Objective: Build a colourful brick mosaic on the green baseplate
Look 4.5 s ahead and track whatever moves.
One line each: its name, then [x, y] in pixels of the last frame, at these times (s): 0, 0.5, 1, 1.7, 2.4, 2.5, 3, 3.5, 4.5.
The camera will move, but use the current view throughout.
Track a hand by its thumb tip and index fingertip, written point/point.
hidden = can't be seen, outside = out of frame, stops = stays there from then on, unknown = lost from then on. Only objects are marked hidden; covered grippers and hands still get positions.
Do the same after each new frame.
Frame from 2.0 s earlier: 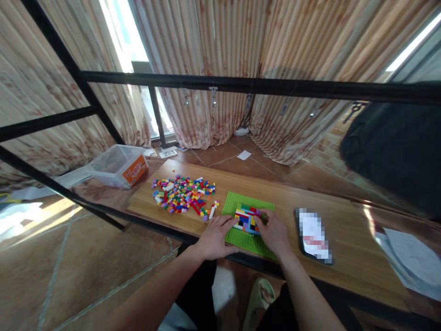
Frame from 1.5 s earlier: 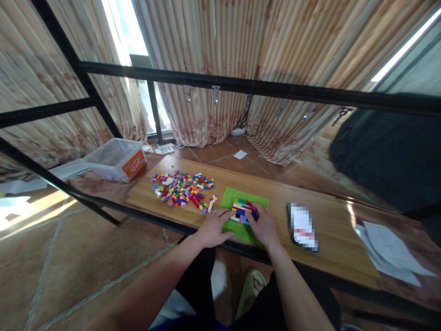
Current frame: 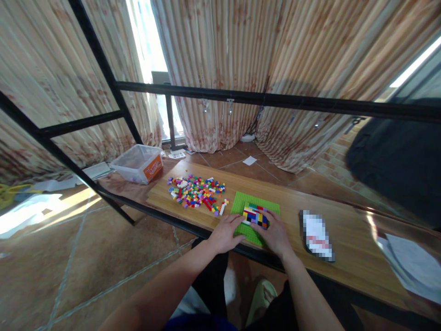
left hand: [245, 239]/[248, 218] [215, 223]/[219, 213] [216, 218]/[220, 212] [217, 218]/[221, 211] [217, 218]/[220, 212] [217, 218]/[221, 211] [216, 218]/[218, 203] [243, 221]/[245, 213] [246, 222]/[244, 216]
right hand: [252, 223]/[258, 211] [253, 223]/[258, 212] [253, 223]/[258, 212] [256, 226]/[259, 215] [255, 226]/[258, 217] [255, 226]/[258, 217] [265, 224]/[262, 214] [267, 222]/[268, 219] [261, 223]/[263, 216]

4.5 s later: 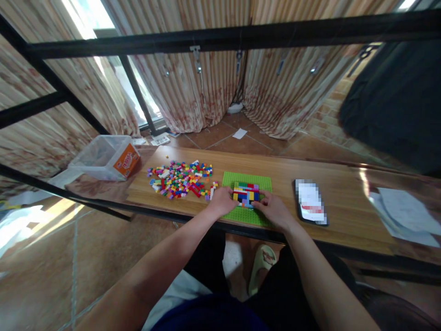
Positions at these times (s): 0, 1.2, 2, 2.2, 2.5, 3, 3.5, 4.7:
left hand: [237, 204]/[235, 197] [238, 203]/[235, 195] [238, 203]/[235, 196] [238, 203]/[236, 196] [238, 204]/[236, 197] [201, 194]/[203, 187] [155, 195]/[161, 186] [222, 199]/[222, 203]
right hand: [252, 202]/[255, 194] [246, 194]/[249, 185] [249, 196]/[245, 190] [255, 194]/[250, 189] [257, 194]/[251, 188] [257, 194]/[252, 189] [257, 195]/[253, 190] [236, 203]/[234, 193]

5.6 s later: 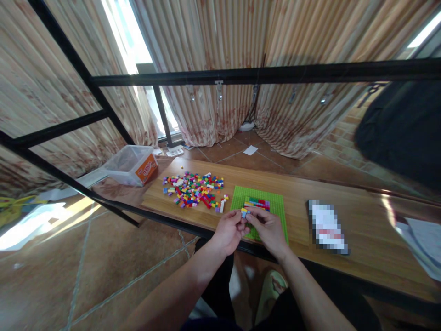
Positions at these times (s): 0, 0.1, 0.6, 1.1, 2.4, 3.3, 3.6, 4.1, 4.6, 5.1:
small light blue brick: [244, 214] [244, 214] [245, 213] [248, 212] [256, 213] [253, 214] [255, 212] hidden hidden hidden
white brick: hidden hidden hidden hidden hidden hidden hidden [238, 209] [245, 212] [227, 211]
white brick: hidden hidden hidden hidden hidden hidden hidden [240, 216] [248, 219] [250, 213]
left hand: [245, 210]/[242, 215] [246, 210]/[243, 216] [247, 202]/[248, 216] [246, 212]/[247, 211] [201, 190]/[207, 183] [179, 184]/[181, 184] [183, 181]/[185, 181] [246, 214]/[240, 211] [252, 217]/[248, 215] [232, 214]/[228, 216]
right hand: [247, 216]/[245, 210] [247, 215]/[245, 209] [248, 217]/[244, 210] [248, 215]/[245, 209] [256, 216]/[256, 209] [253, 216]/[252, 211] [255, 214]/[254, 208] [256, 209]/[252, 214] [252, 214]/[249, 219] [252, 213]/[251, 218]

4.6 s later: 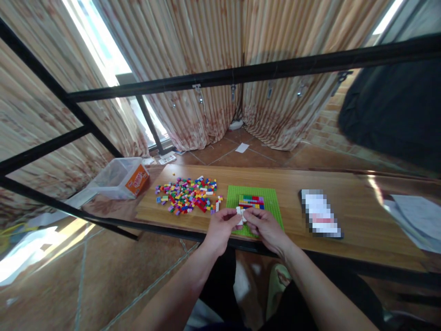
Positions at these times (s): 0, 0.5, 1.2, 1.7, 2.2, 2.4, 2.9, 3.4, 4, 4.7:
white brick: [239, 211] [221, 213] [208, 217] [207, 205] [206, 197] stops
white brick: [242, 218] [243, 212] [208, 208] [210, 195] [207, 194] stops
left hand: [245, 216]/[242, 214] [226, 215]/[222, 218] [204, 215]/[206, 218] [196, 196]/[201, 195] [153, 186]/[154, 183] [153, 184]/[157, 180] [162, 196]/[166, 184] [171, 192]/[171, 181] [178, 173]/[179, 168] [189, 184]/[192, 173]
right hand: [244, 213]/[243, 218] [245, 212]/[244, 217] [204, 211]/[211, 219] [206, 197]/[207, 199] [207, 190]/[205, 189] [202, 191]/[201, 189] [190, 187]/[188, 189] [193, 187]/[192, 189] [211, 194]/[210, 196] [211, 190]/[210, 192]

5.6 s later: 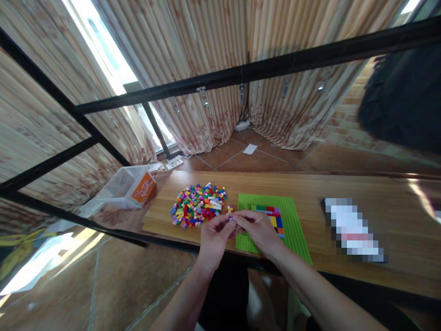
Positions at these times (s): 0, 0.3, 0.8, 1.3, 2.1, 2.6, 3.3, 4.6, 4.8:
small pink brick: [232, 219] [231, 216] [223, 232] hidden hidden hidden hidden [233, 219] [231, 219]
left hand: [238, 222]/[237, 217] [231, 219]/[231, 215] [228, 223]/[231, 221] [202, 195]/[203, 193] [197, 196]/[203, 193] [197, 200]/[201, 199] [214, 207]/[214, 205] [232, 214]/[234, 220] [232, 216]/[236, 219]
right hand: [232, 216]/[229, 219] [233, 212]/[230, 213] [226, 234]/[219, 234] [234, 223]/[228, 225] [234, 224]/[228, 228] [233, 227]/[227, 230] [235, 219]/[230, 216] [239, 212]/[235, 215] [234, 216]/[233, 215]

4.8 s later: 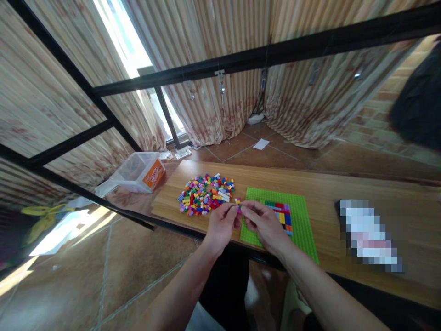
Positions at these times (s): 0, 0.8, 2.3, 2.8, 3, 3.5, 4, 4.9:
small pink brick: [239, 211] [241, 209] [254, 212] [238, 222] hidden hidden hidden hidden
small dark green brick: hidden hidden [258, 218] [244, 224] [222, 211] hidden hidden hidden
left hand: [240, 207]/[243, 211] [240, 206]/[240, 213] [234, 213]/[236, 214] [242, 211]/[242, 210] [224, 199]/[223, 197] [212, 186]/[215, 183] [202, 180]/[209, 173] [236, 201]/[241, 200]
right hand: [242, 208]/[241, 207] [245, 208]/[244, 207] [255, 201]/[251, 205] [257, 203]/[242, 202] [275, 194]/[261, 196] [264, 198]/[257, 201] [264, 198]/[259, 201] [251, 200]/[249, 203]

